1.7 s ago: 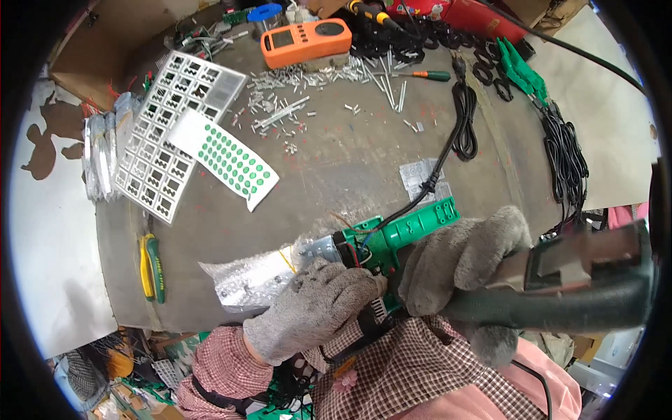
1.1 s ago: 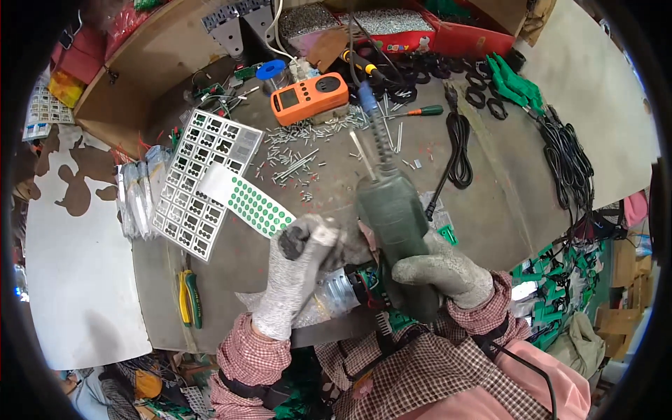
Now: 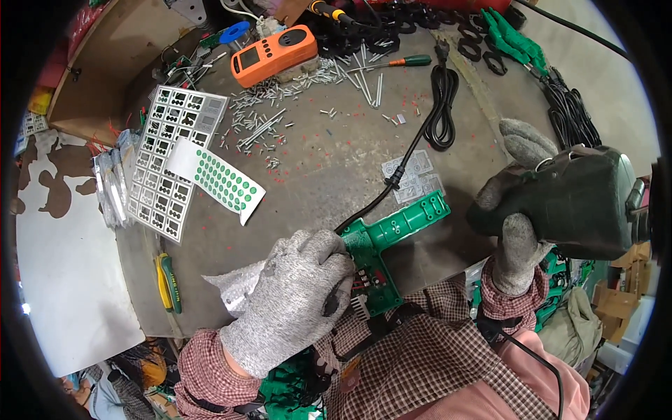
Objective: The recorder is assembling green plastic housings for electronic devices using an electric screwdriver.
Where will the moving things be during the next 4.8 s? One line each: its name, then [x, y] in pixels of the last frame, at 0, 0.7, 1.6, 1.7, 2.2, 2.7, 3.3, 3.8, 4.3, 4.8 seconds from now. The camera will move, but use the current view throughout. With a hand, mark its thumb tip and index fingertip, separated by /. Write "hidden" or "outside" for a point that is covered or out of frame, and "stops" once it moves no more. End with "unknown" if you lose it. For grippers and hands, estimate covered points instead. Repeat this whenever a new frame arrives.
dark green electric screwdriver: [562, 205] [430, 234] [558, 183] [563, 180] [559, 176] [561, 175] [564, 181] [571, 199] [517, 235] [520, 281]
green device housing with bubble-wrapped metal plate: [362, 252] [360, 275] [362, 256] [364, 257] [367, 254] [364, 254] [363, 257] [363, 258] [369, 252] [371, 251]
left hand: [338, 286]/[348, 271] [336, 244]/[335, 235] [338, 278]/[357, 247] [345, 279]/[369, 244] [342, 283]/[370, 237] [340, 282]/[367, 243] [340, 278]/[362, 243] [344, 278]/[368, 250] [349, 282]/[362, 254] [355, 287]/[370, 241]
right hand: [482, 220]/[516, 160] [395, 292]/[370, 228] [522, 188]/[523, 140] [528, 187]/[536, 147] [507, 192]/[533, 152] [530, 198]/[531, 144] [547, 189]/[529, 138] [562, 202]/[540, 132] [545, 295]/[491, 159] [531, 274]/[438, 158]

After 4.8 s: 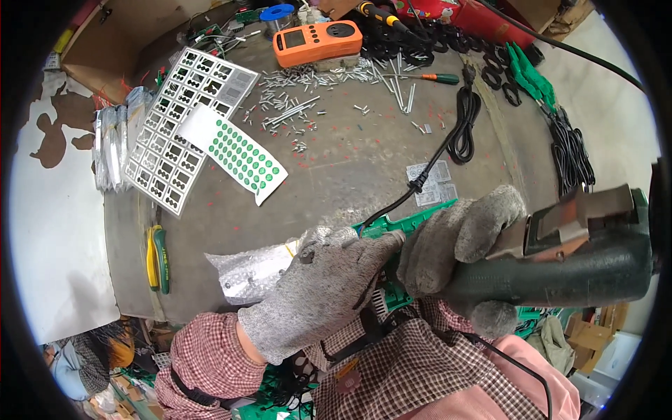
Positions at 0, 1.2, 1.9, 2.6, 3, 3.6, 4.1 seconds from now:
dark green electric screwdriver: [546, 265] [393, 56] [464, 63] [503, 76] [509, 77] [533, 223] [511, 231]
left hand: [371, 279]/[391, 235] [398, 293]/[401, 278] [326, 221]/[323, 172] [348, 166]/[345, 157] [349, 178]/[349, 165] [364, 304]/[399, 207] [367, 304]/[395, 202]
right hand: [552, 261]/[487, 161] [355, 83]/[366, 46] [447, 80]/[453, 43] [510, 112]/[496, 58] [515, 121]/[499, 58] [536, 279]/[535, 169] [515, 285]/[515, 177]

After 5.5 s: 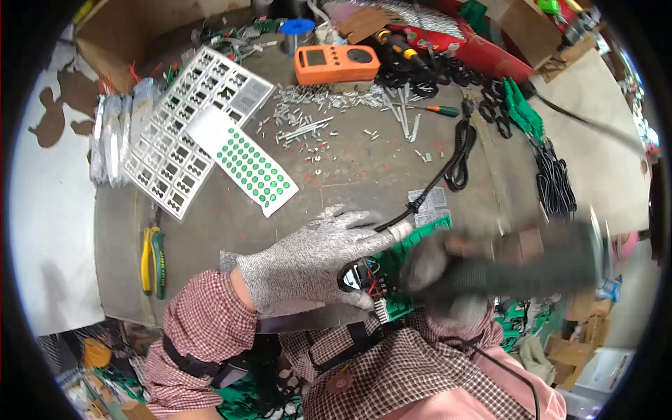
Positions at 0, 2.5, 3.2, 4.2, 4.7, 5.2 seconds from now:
dark green electric screwdriver: [514, 268] [521, 193] stops
green device housing with bubble-wrapped metal plate: [384, 269] [392, 282] [392, 282] [371, 249] stops
sheet of grey panel labels: [194, 130] [182, 145] [147, 136] [159, 137] stops
left hand: [372, 314]/[410, 229] [268, 219]/[253, 177] [173, 164]/[227, 156] [318, 296]/[318, 247] [334, 305]/[347, 263] [329, 305]/[342, 262]
right hand: [474, 261]/[437, 213] [333, 220]/[304, 183] [380, 258]/[376, 240] [397, 256]/[401, 254] [392, 293]/[391, 254] [400, 282]/[394, 253]

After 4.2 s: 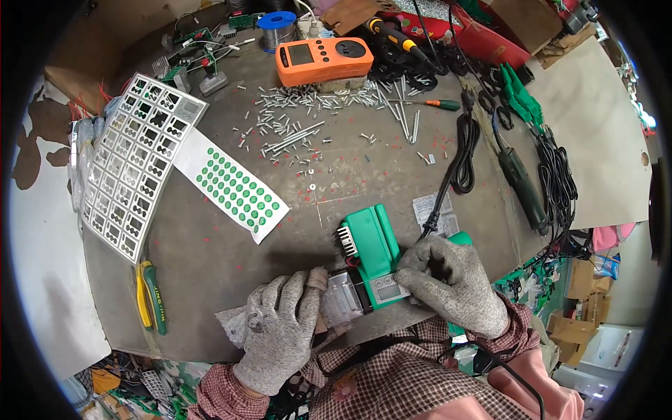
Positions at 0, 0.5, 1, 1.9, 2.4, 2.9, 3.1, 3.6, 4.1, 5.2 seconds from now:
green device housing with bubble-wrapped metal plate: [373, 273] [377, 270] [375, 271] [379, 269] [389, 289] [375, 287] [380, 288] [393, 286] stops
bundled black power cord: [464, 154] [464, 154] [464, 154] [464, 154] [480, 146] [481, 158] [490, 198] stops
small screwdriver with green and orange handle: [438, 103] [438, 103] [438, 103] [438, 103] [438, 103] [438, 103] [438, 103] hidden hidden [417, 283]
left hand: [321, 318]/[316, 270] [338, 325]/[348, 283] [334, 325]/[343, 282] [336, 322]/[339, 279] [339, 330]/[332, 298] [318, 330]/[333, 307] [335, 326]/[327, 295] [382, 339]/[369, 268] [384, 340]/[378, 267] [378, 331]/[369, 238]
right hand: [401, 276]/[405, 273] [397, 310]/[394, 273] [406, 300]/[398, 272] [407, 294]/[390, 273] [467, 217]/[454, 202] [482, 249]/[471, 233] [467, 152]/[461, 132] [419, 94]/[415, 81] [470, 216]/[461, 198] [431, 297]/[418, 278]

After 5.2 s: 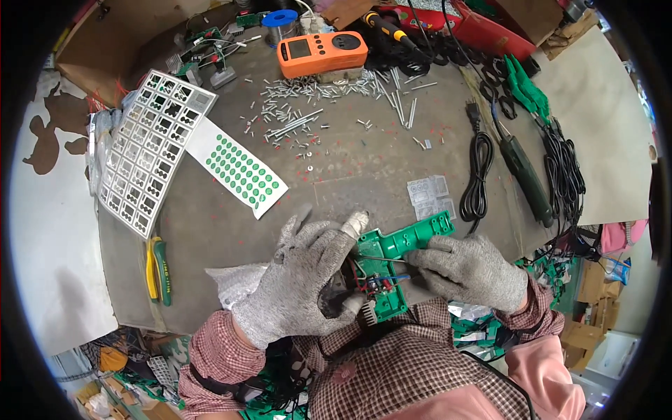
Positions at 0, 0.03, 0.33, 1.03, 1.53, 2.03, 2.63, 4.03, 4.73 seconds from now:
green device housing with bubble-wrapped metal plate: [374, 262] [374, 263] [375, 263] [369, 264] [378, 262] [379, 264] [377, 265] [379, 258] [346, 253]
small screwdriver with green and orange handle: [407, 262] [407, 263] [401, 274] [392, 267] [396, 243] [383, 243] hidden [428, 76] [428, 76]
left hand: [368, 310]/[359, 214] [366, 308]/[359, 215] [370, 294]/[358, 209] [370, 293]/[356, 209] [367, 296]/[363, 213] [364, 298]/[372, 261] [352, 294]/[377, 245] [367, 284]/[386, 238] [397, 289]/[398, 240]
right hand: [424, 280]/[411, 260] [423, 282]/[411, 262] [416, 301]/[407, 270] [417, 292]/[409, 270] [425, 249]/[401, 238] [416, 243]/[389, 242] [444, 246]/[426, 239] [465, 254]/[461, 236] [472, 204]/[463, 193]

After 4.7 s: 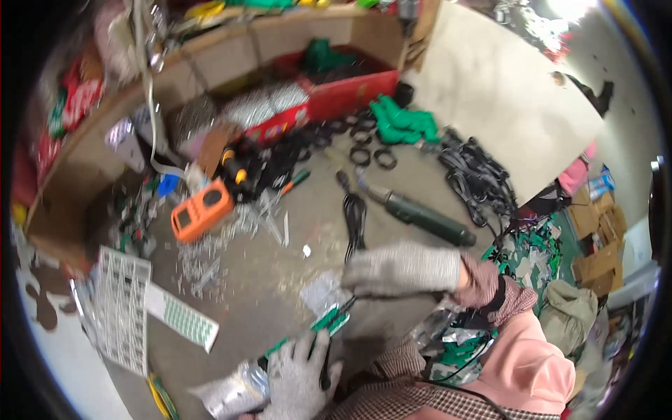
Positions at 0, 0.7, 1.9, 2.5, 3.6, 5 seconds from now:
green device housing with bubble-wrapped metal plate: [281, 355] [302, 344] [291, 357] stops
green plastic housing cover: hidden hidden [330, 343] [305, 353] [307, 359] [306, 349]
left hand: [337, 368]/[321, 332] [345, 363]/[332, 331] [366, 365]/[362, 350] [319, 399]/[330, 381] [229, 265]/[221, 260] [311, 406]/[317, 395]
right hand: [368, 281]/[356, 276] [417, 116]/[415, 101] [318, 337]/[309, 298] [332, 383]/[298, 330] [281, 295]/[273, 285] [336, 388]/[330, 376]

